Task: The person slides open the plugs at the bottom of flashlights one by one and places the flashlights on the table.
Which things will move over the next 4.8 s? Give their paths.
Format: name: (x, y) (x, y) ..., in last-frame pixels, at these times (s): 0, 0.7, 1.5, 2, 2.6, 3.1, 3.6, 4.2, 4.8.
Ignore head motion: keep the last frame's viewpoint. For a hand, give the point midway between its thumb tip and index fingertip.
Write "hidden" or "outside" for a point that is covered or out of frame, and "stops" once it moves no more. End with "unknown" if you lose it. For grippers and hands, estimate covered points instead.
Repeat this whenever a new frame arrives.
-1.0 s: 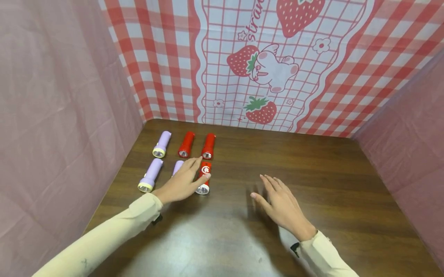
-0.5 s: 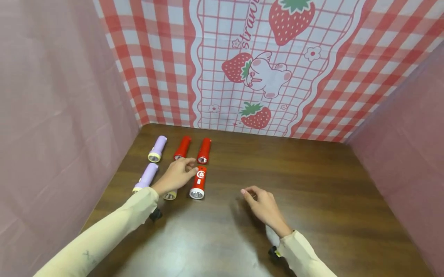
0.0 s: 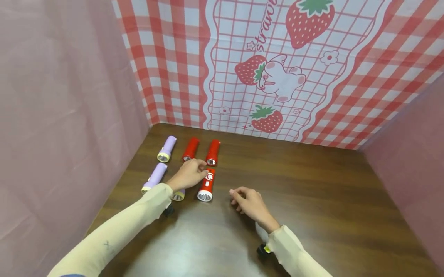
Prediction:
red flashlight with white rim and logo: (207, 185) (207, 185) (207, 184) (206, 184) (205, 183) (208, 182) (216, 184) (226, 187) (236, 190)
left hand: (211, 168) (208, 168) (210, 172) (212, 169) (211, 167) (213, 168) (221, 168) (230, 171) (240, 174)
right hand: (234, 193) (217, 191) (210, 194) (210, 196) (210, 193) (213, 193) (221, 195) (231, 199) (240, 202)

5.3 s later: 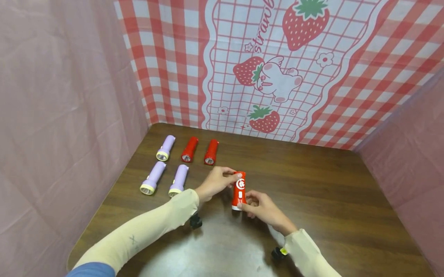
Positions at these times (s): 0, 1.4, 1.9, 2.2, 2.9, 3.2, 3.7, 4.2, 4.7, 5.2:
red flashlight with white rim and logo: (239, 191) (251, 197) (251, 197) (252, 198) (253, 202) (254, 206) stops
left hand: (244, 175) (254, 181) (255, 181) (257, 183) (259, 192) (261, 198) (263, 194) stops
right hand: (244, 202) (255, 208) stops

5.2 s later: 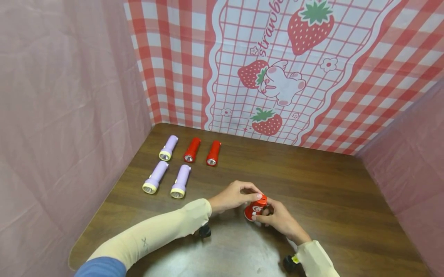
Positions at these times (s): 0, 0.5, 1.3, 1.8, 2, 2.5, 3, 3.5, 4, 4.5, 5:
red flashlight with white rim and logo: (257, 208) (256, 208) (257, 208) (257, 209) (257, 209) (256, 208) (256, 208) (255, 206) (256, 204) (255, 200) (258, 195)
left hand: (265, 196) (266, 196) (267, 197) (267, 197) (268, 197) (268, 198) (268, 197) (265, 199) (265, 191) (263, 185) (264, 179)

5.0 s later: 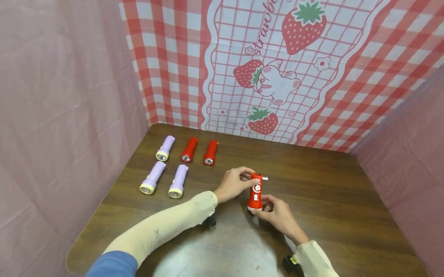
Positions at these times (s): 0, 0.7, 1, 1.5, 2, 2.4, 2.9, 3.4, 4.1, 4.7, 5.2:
red flashlight with white rim and logo: (255, 193) (267, 189) (272, 187) (280, 188) (287, 187) (293, 189) (298, 190) stops
left hand: (261, 177) (272, 172) (277, 171) (284, 172) (291, 172) (294, 174) (300, 177) (300, 177) (299, 180) (299, 182) (298, 184)
right hand: (259, 205) (270, 199) (276, 197) (284, 198) (291, 197) (297, 199) (302, 200) (304, 199) (304, 200) (305, 199) (309, 197)

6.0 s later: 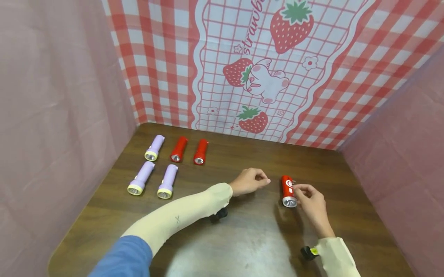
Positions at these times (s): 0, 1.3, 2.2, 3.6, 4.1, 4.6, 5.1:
left hand: (272, 181) (236, 195) (221, 175) (204, 141) stops
right hand: (297, 187) (249, 202) (240, 195) (218, 175) (214, 170) (212, 164) (210, 160)

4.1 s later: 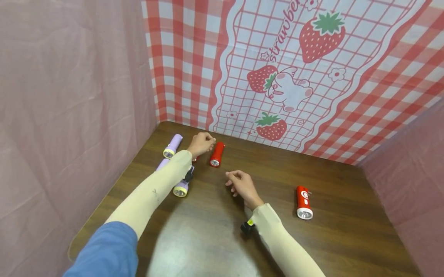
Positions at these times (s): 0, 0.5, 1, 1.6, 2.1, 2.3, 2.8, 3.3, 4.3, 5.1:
plain red flashlight: (218, 154) (218, 154) (218, 154) (218, 154) (218, 153) (217, 154) (216, 154) (217, 154) (223, 160) (228, 169)
left hand: (219, 141) (221, 142) (220, 144) (220, 147) (221, 146) (222, 143) (222, 140) (224, 140) (228, 146) (234, 154)
right hand: (231, 174) (229, 167) (227, 163) (222, 159) (220, 160) (220, 161) (219, 162) (220, 162) (226, 170) (232, 179)

